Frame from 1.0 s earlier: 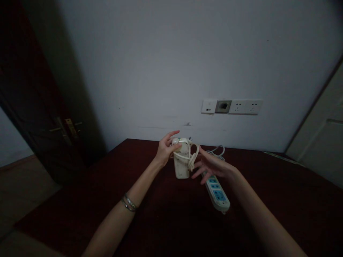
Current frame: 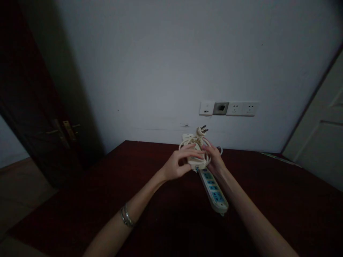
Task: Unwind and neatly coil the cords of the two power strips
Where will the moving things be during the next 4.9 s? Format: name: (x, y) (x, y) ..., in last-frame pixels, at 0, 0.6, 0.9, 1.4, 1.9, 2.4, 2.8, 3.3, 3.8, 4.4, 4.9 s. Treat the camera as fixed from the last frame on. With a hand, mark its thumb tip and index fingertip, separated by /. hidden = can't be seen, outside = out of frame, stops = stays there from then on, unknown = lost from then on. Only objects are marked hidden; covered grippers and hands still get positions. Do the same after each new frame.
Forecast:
cream power strip with cord: (195, 153) (184, 159) (183, 158) (182, 161) (183, 168) (174, 166) (169, 166) (169, 164) (169, 164) (171, 164) (171, 162)
left hand: (192, 167)/(204, 162) (187, 154)/(184, 150) (186, 155)/(185, 149) (185, 160)/(185, 152) (186, 165)/(186, 160) (175, 159)/(173, 158) (171, 160)/(170, 162) (168, 159)/(168, 160) (170, 167)/(162, 169) (178, 156)/(173, 160) (203, 159)/(204, 158)
right hand: (200, 146)/(200, 137) (191, 153)/(196, 137) (188, 153)/(192, 139) (186, 156)/(185, 143) (186, 158)/(190, 149) (175, 155)/(180, 149) (169, 158)/(176, 150) (199, 164)/(197, 163) (214, 170)/(219, 173) (211, 168)/(217, 173) unknown

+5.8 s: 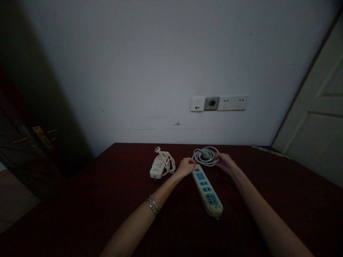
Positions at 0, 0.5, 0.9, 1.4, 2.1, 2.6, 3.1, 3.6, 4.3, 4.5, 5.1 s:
white power strip with blue sockets and cord: (206, 189) (207, 190) (207, 190) (210, 194) (208, 200) (209, 212) stops
left hand: (194, 166)/(197, 165) (193, 166)/(196, 165) (189, 163)/(186, 158) (190, 163)/(190, 164) (178, 141)/(175, 136) (169, 134)/(166, 128) (156, 126)/(153, 123) (167, 128)/(165, 125) (199, 165)/(194, 141) (200, 164)/(199, 149) (162, 144)/(165, 141)
right hand: (213, 158)/(213, 156) (204, 153)/(206, 150) (206, 156)/(207, 153) (212, 147)/(214, 144) (219, 148)/(221, 147) (206, 156)/(199, 150) (198, 163)/(195, 156) (203, 159)/(196, 148) (211, 132)/(210, 132) (215, 132)/(216, 133) (258, 132)/(259, 132)

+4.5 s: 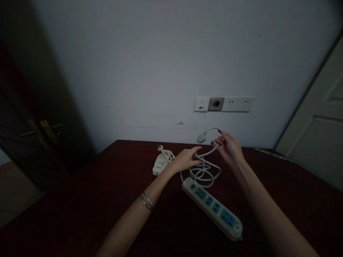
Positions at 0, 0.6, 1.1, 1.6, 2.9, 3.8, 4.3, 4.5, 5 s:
white power strip with blue sockets and cord: (211, 206) (210, 207) (211, 208) (212, 212) (214, 227) (215, 228) (213, 223) (214, 221) (213, 216)
left hand: (203, 164)/(202, 148) (165, 142)/(168, 139) (162, 146)/(167, 135) (195, 160)/(194, 154) (181, 134)/(185, 131) (173, 125)/(185, 118) (187, 152)/(189, 130) (180, 144)/(186, 138) (137, 117)/(140, 119)
right hand: (219, 132)/(220, 133) (263, 134)/(264, 134) (293, 132)/(304, 130) (257, 82)/(259, 80) (196, 129)/(194, 128) (189, 135)/(189, 137) (194, 130)/(195, 129) (196, 131)/(196, 131) (208, 133)/(210, 131)

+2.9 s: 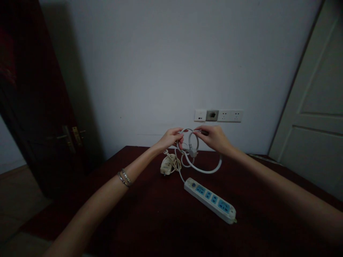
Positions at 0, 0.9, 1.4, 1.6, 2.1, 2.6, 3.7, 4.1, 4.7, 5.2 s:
left hand: (185, 136)/(188, 134) (179, 129)/(187, 125) (189, 149)/(190, 134) (184, 145)/(188, 140) (151, 125)/(152, 126) (130, 118)/(133, 117) unknown
right hand: (195, 132)/(194, 132) (190, 137)/(191, 138) (194, 133)/(195, 133) (195, 134)/(195, 134) (205, 137)/(206, 135) (207, 139)/(209, 136) (230, 145)/(229, 148) (217, 148)/(217, 151) (211, 174)/(207, 172) (195, 118)/(187, 125)

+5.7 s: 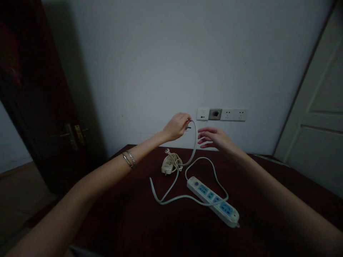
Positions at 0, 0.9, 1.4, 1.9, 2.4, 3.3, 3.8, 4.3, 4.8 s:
white power strip with blue sockets and cord: (212, 201) (212, 196) (212, 193) (211, 189) stops
left hand: (189, 123)/(192, 122) (196, 138)/(198, 136) (190, 159)/(191, 161) (177, 135)/(180, 138) (191, 162)/(192, 164) (188, 159)/(186, 151) (184, 141)/(183, 148) (183, 140)/(183, 145) (177, 133)/(176, 139)
right hand: (201, 134)/(198, 132) (197, 141)/(193, 135) (223, 132)/(223, 131) (204, 138)/(201, 143) (254, 122)/(248, 122) (189, 158)/(192, 169) (200, 156)/(199, 160) (192, 145)/(193, 147) (194, 141)/(190, 142)

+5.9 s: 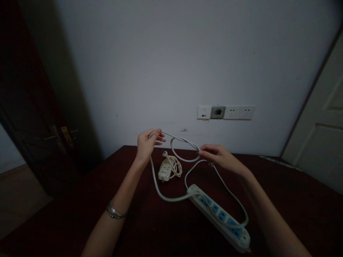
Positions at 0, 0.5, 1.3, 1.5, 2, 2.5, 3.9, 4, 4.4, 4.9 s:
left hand: (162, 130)/(163, 136) (172, 140)/(168, 144) (188, 156)/(184, 167) (188, 157)/(185, 169) (191, 164)/(186, 179) (183, 157)/(178, 171) (172, 161)/(174, 163) (174, 165)/(178, 168) (185, 168)/(187, 160) (186, 178)/(187, 171)
right hand: (200, 153)/(200, 157) (219, 135)/(220, 144) (204, 151)/(203, 156) (207, 145)/(206, 149) (214, 142)/(213, 144) (215, 146)/(216, 152) (250, 132)/(247, 132) (221, 138)/(218, 140) (188, 174)/(194, 183) (196, 171)/(193, 168)

